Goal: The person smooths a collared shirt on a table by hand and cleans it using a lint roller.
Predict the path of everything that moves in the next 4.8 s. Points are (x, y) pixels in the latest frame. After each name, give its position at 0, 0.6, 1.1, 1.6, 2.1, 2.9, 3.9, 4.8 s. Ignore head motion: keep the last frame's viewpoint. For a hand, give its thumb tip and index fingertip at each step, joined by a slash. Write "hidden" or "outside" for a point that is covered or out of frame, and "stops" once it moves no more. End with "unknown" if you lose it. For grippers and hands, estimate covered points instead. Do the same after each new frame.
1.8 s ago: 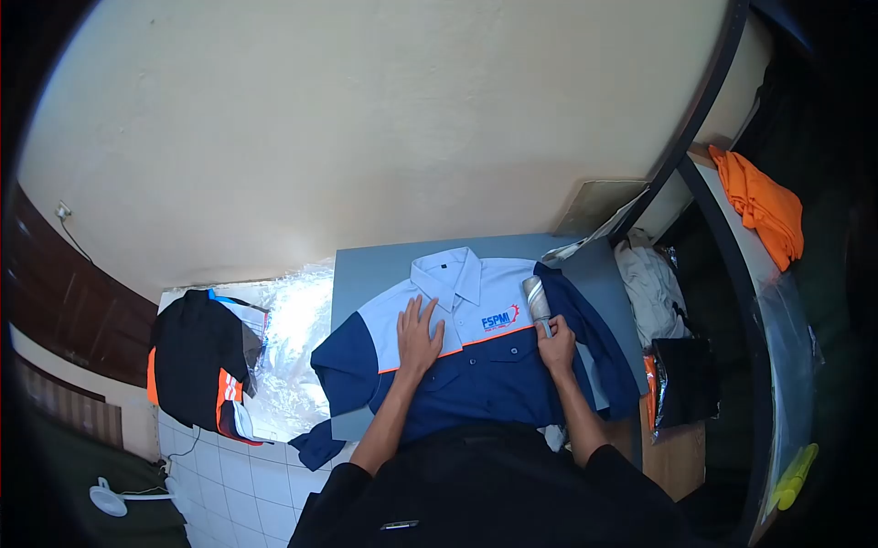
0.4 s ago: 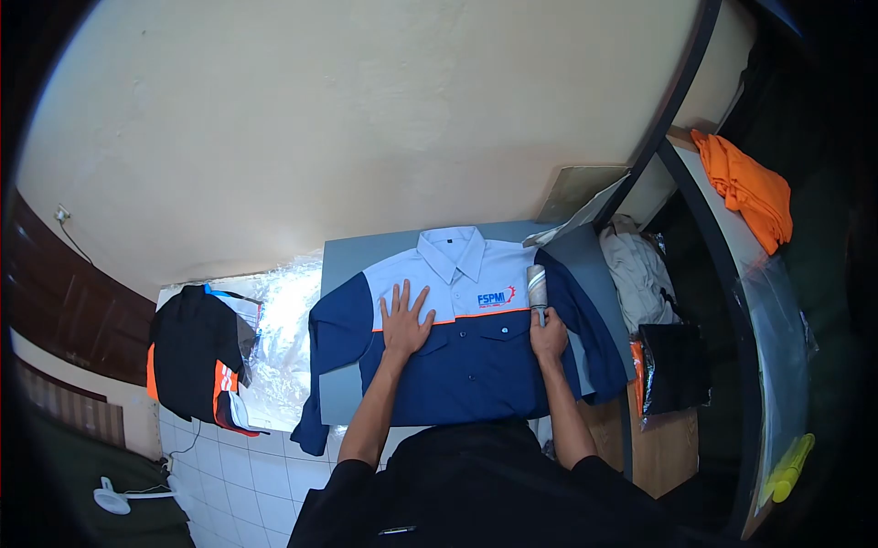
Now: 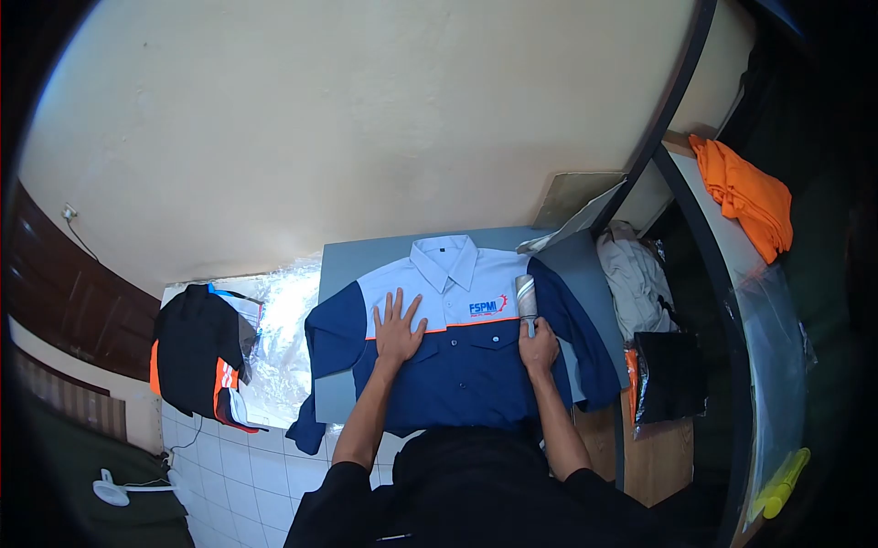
lint roller: (527, 300) (523, 293) (520, 282) (519, 281) (519, 280) (520, 281) (521, 282) (471, 315)
left hand: (425, 320)/(419, 295) (425, 311)/(421, 284) (426, 299)/(421, 272) (426, 298)/(420, 272) (426, 298)/(420, 272) (462, 328)/(462, 317) (479, 331)/(482, 315) (445, 294)/(410, 281)
right hand: (525, 322)/(534, 324) (522, 316)/(531, 318) (520, 303)/(530, 304) (518, 303)/(529, 303) (518, 302)/(529, 304) (518, 303)/(528, 306) (520, 303)/(529, 307) (488, 327)/(494, 319)

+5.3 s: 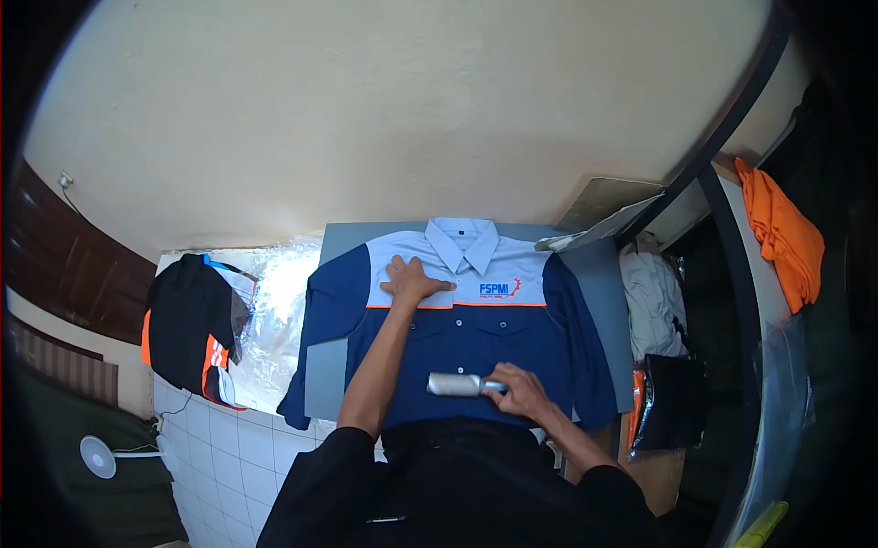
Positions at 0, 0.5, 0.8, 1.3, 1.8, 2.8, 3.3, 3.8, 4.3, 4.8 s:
lint roller: (460, 385) (502, 315) (545, 303) (578, 281) (582, 312) (531, 316) (540, 327) (546, 326) (518, 313) (546, 284)
left hand: (455, 290)/(418, 272) (464, 291)/(456, 274) (471, 306)/(471, 278) (471, 306)/(471, 280) (471, 306)/(471, 280) (522, 261)/(520, 246) (527, 260)/(530, 238) (541, 273)/(543, 248) (471, 278)/(472, 250) (469, 267)/(471, 242)
right hand: (485, 392)/(486, 381) (502, 344)/(511, 346) (545, 326)/(552, 333) (577, 299)/(586, 305) (581, 333)/(588, 340) (534, 340)/(541, 344) (537, 350)/(547, 355) (541, 347)/(548, 354) (519, 336)/(526, 342) (547, 304)/(555, 310)

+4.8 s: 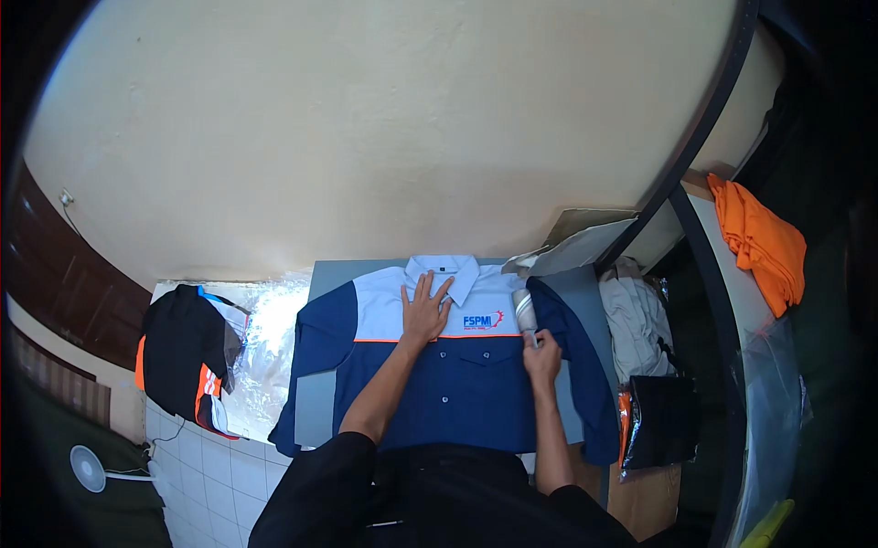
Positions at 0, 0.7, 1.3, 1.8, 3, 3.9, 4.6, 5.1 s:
lint roller: (525, 315) (512, 301) (473, 301) (512, 285) (515, 346) stops
left hand: (450, 301)/(451, 277) (445, 278)/(436, 286) (445, 274)/(434, 289) (449, 274)/(437, 278) (459, 314)/(452, 288) (429, 329)/(423, 304) (428, 329)/(422, 305) (422, 324)/(415, 301)
right hand: (526, 334)/(536, 339) (507, 322)/(517, 326) (482, 319)/(493, 315) (505, 305)/(516, 306) (513, 368)/(521, 374) unknown

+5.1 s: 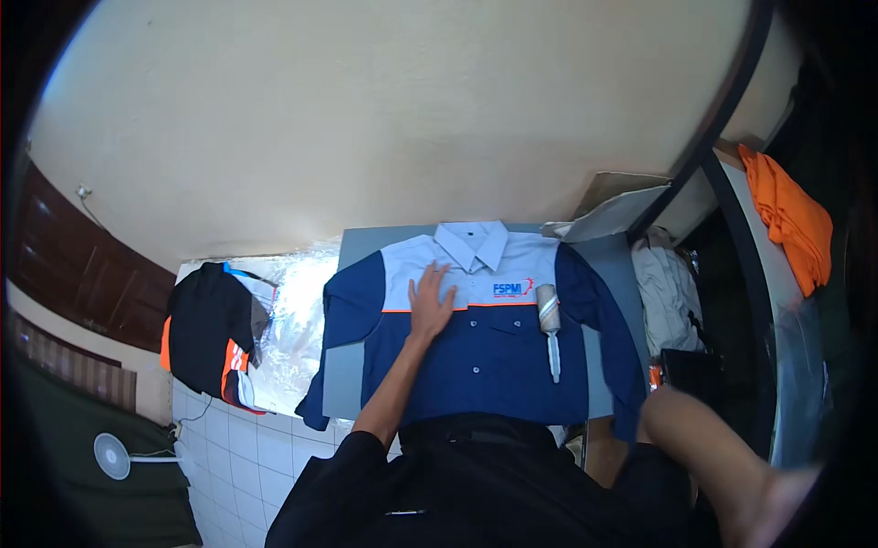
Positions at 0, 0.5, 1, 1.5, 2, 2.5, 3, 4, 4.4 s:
lint roller: (549, 316) (549, 314) (606, 308) (572, 300) (537, 307) stops
left hand: (455, 289)/(448, 267) (397, 334)/(387, 314) (388, 312)/(380, 293) (402, 306)/(391, 288) (422, 319)/(416, 298) (430, 333)/(427, 323) (430, 330)/(426, 323) (428, 330)/(419, 310) (436, 260)/(434, 245)

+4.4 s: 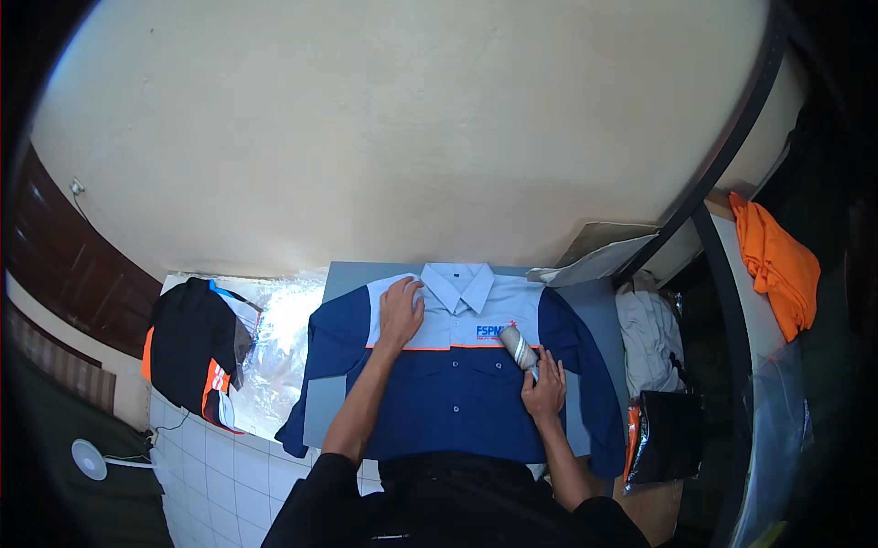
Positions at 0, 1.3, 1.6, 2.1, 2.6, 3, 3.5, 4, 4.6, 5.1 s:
left hand: (422, 301)/(420, 286) (416, 278)/(412, 275) (414, 273)/(410, 272) (419, 275)/(416, 275) (424, 269)/(423, 265) (435, 285)/(432, 270) (432, 298)/(425, 273) (414, 293)/(399, 275) (457, 310)/(451, 284) unknown

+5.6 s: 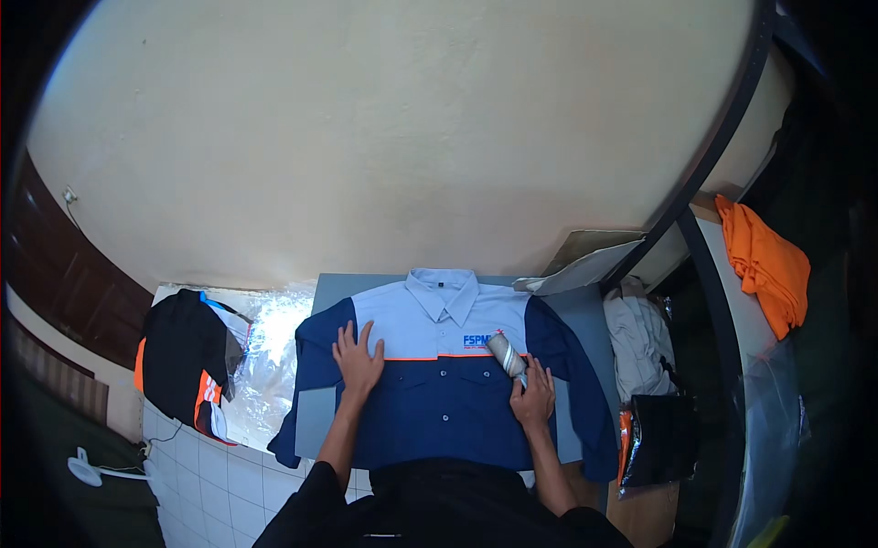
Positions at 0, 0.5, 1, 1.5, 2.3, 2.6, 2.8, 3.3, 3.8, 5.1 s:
left hand: (381, 343)/(370, 320) (315, 332)/(298, 320) (306, 325)/(305, 330) (349, 347)/(343, 328) (326, 384)/(313, 367) (485, 454)/(497, 452) outside (551, 497)/(549, 493) (390, 380)/(383, 355) (400, 365)/(391, 340)

